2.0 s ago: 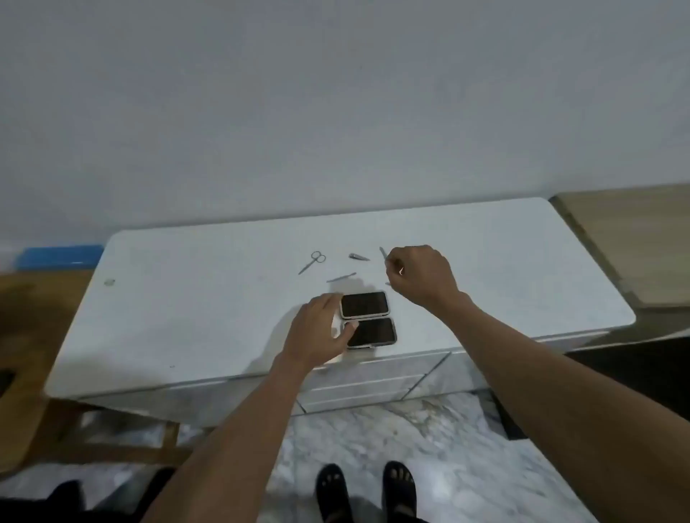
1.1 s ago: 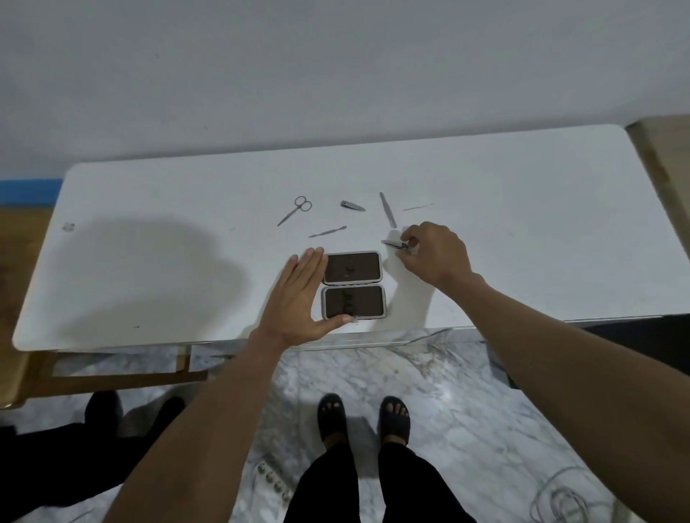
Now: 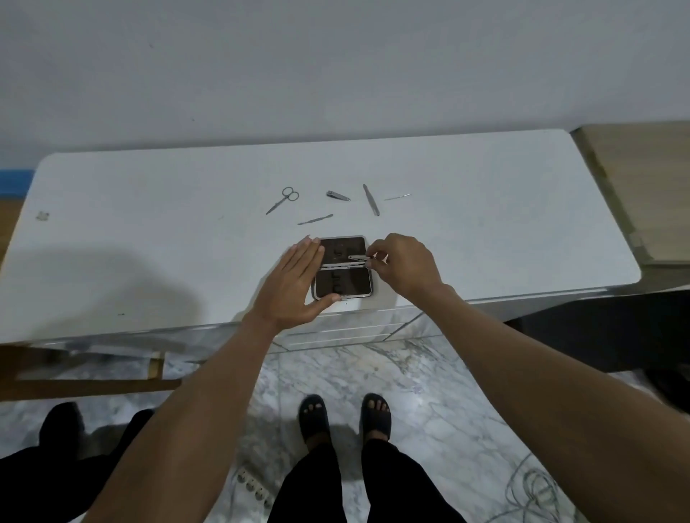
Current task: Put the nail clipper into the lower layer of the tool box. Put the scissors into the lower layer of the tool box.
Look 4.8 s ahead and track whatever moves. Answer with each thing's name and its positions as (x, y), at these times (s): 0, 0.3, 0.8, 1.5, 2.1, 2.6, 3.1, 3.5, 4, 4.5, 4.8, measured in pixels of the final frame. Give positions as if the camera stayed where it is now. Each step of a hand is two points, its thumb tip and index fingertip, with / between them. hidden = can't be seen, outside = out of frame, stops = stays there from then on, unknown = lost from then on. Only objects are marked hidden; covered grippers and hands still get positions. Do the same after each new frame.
silver nail clipper: (360, 258) (354, 275) (354, 283) (337, 289) stops
small silver scissors: (284, 199) (284, 199) (284, 199) (284, 199) (284, 199) (284, 199) (282, 201) (282, 199) (319, 211) (364, 269) (364, 276)
left hand: (337, 291)/(317, 245) (334, 294)/(313, 251) (336, 295)/(306, 245) (337, 295)/(306, 246) (337, 293)/(303, 246) (339, 294)/(304, 246) (338, 294)/(302, 246) (338, 293)/(302, 245) stops
right hand: (368, 259)/(369, 255) (364, 277)/(365, 272) (362, 282)/(360, 277) (350, 289)/(345, 285) (347, 281)/(343, 275) (316, 200)/(312, 195) (294, 187)/(287, 190) (305, 189)/(297, 184) (348, 205)/(337, 201) (393, 268)/(383, 261) (392, 272)/(383, 268)

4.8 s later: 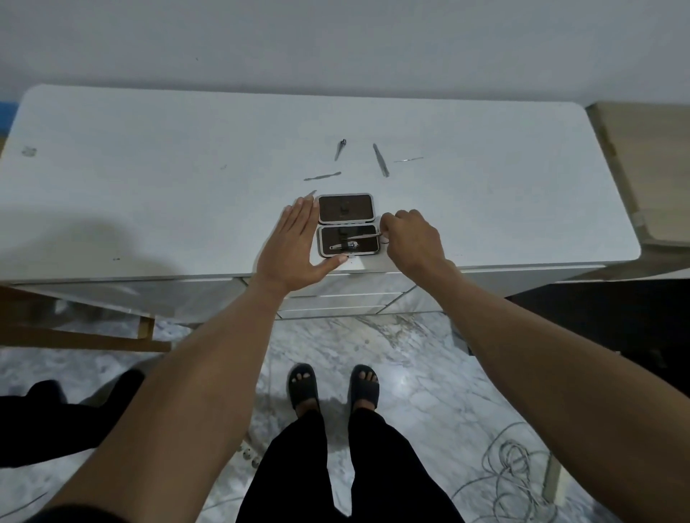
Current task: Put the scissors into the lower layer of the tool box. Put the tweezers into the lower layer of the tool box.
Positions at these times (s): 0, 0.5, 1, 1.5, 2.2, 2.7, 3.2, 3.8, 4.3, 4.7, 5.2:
small silver scissors: (370, 236) (353, 238) (346, 240) stops
small slanted silver clipper (tweezers): (341, 149) (341, 149) (341, 149) (341, 149) (338, 146) (345, 157) (358, 200) (363, 226) (358, 228) (342, 231) (344, 230)
right hand: (399, 233)/(390, 228) (379, 236)/(373, 230) (363, 234)/(362, 230) (357, 182)/(355, 184) (351, 143)/(339, 143) (346, 163)/(347, 158) (362, 205)/(360, 195) (370, 231)/(367, 224) (361, 234)/(361, 226) (357, 233)/(355, 227) (360, 222)/(361, 216)

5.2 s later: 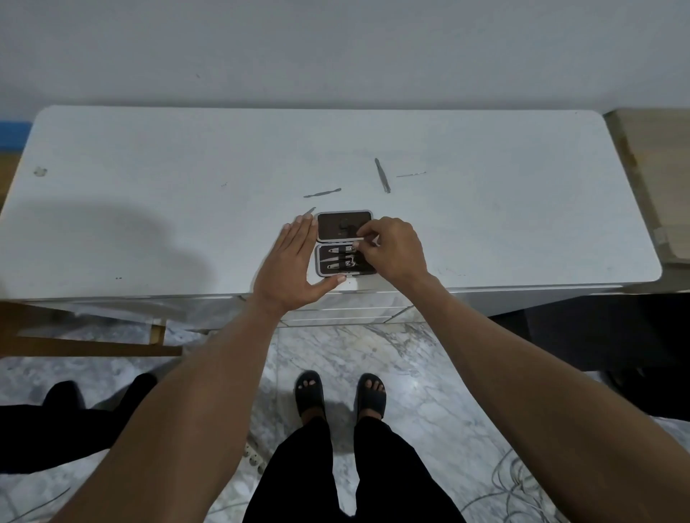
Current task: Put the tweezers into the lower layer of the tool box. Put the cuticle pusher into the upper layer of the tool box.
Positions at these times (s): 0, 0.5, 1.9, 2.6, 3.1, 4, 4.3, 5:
flat metal cuticle pusher: (308, 212) (308, 212) (305, 211) (325, 192) (361, 234) (365, 231) (360, 234) (356, 231)
right hand: (358, 242)/(360, 236) (361, 207)/(363, 202) (330, 204)/(323, 196) (357, 195)/(348, 200) (386, 227)/(375, 230) (391, 226)/(376, 229) (375, 233)/(369, 231) (373, 227)/(366, 227)

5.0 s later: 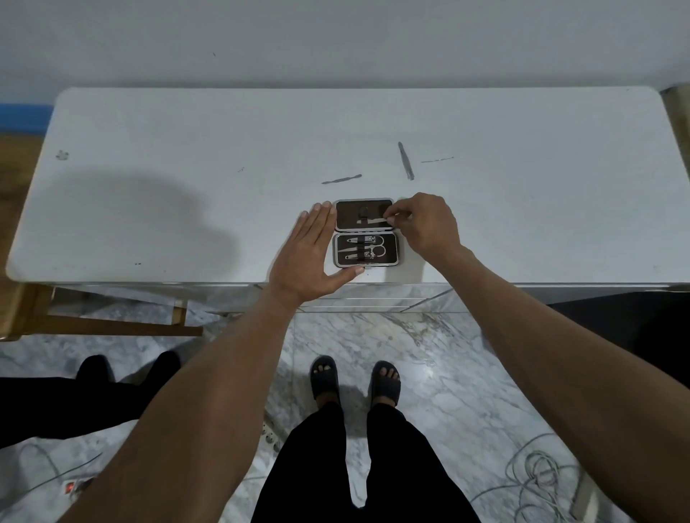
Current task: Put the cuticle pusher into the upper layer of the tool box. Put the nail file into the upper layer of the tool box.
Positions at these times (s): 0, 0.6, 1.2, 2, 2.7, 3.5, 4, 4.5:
flat metal cuticle pusher: (376, 220) (382, 220) (364, 222) stops
pointed metal nail file: (405, 161) (405, 161) (405, 161) (406, 160) (394, 199) (367, 215) stops
right hand: (395, 216)/(388, 216) (403, 212)/(395, 213) (383, 215)/(376, 216) (405, 170)/(411, 170) (410, 198)/(408, 199) (387, 212)/(384, 210) (378, 213)/(373, 209) (396, 191)/(390, 189)

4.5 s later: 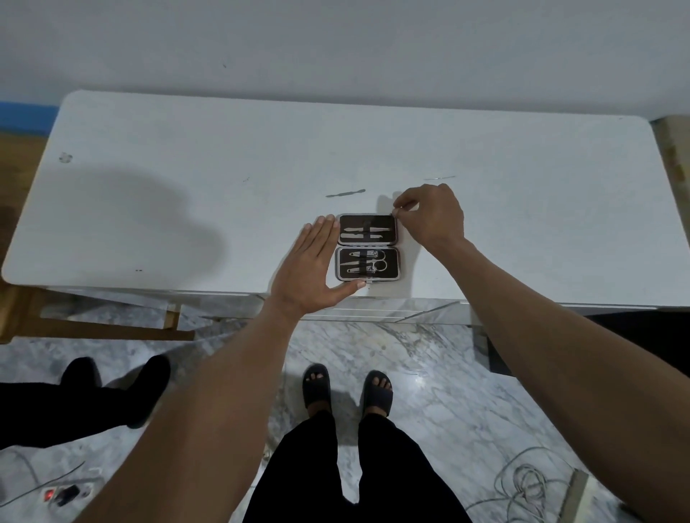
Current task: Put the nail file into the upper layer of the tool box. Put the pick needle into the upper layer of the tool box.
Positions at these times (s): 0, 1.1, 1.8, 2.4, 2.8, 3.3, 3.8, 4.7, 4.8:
thin metal pick needle: (440, 178) (428, 183) (426, 187) (409, 185) (387, 217) (382, 221) (375, 222) stops
right hand: (399, 208)/(393, 205) (441, 178)/(433, 174) (456, 198)/(449, 189) (431, 196)/(423, 188) (409, 214)/(403, 216) (403, 215)/(399, 218) (394, 216)/(389, 218) (392, 216)/(388, 217) (397, 218)/(393, 218)

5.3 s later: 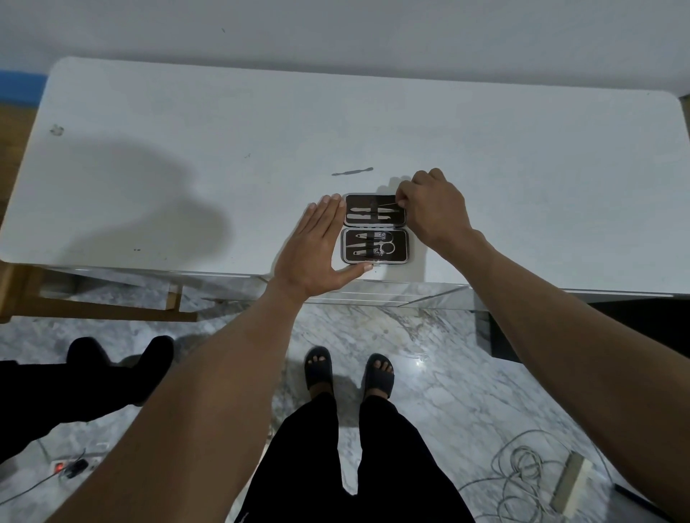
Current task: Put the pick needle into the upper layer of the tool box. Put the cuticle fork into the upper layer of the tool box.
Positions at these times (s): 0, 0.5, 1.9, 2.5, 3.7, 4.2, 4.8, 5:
thin metal pick needle: (388, 205) (373, 203) hidden hidden hidden hidden hidden hidden
slim double-ended cuticle fork: (353, 171) (353, 171) (354, 167) (397, 193) (367, 204) (373, 196) (373, 196) hidden
hinged manicure tool box: (375, 228) (375, 228) (375, 228) (375, 228) (375, 228) (375, 228) (382, 209) (383, 217)
left hand: (368, 261)/(337, 200) (368, 260)/(336, 200) (368, 260)/(335, 200) (368, 262)/(338, 200) (368, 261)/(337, 200) (369, 261)/(338, 200) (358, 243)/(339, 200) (356, 240)/(339, 199)
right hand: (411, 199)/(407, 199) (390, 196)/(388, 198) (389, 171)/(381, 172) (425, 189)/(416, 188) (391, 197)/(383, 194) (402, 191)/(397, 190) (415, 179)/(409, 178) (414, 194)/(412, 191)

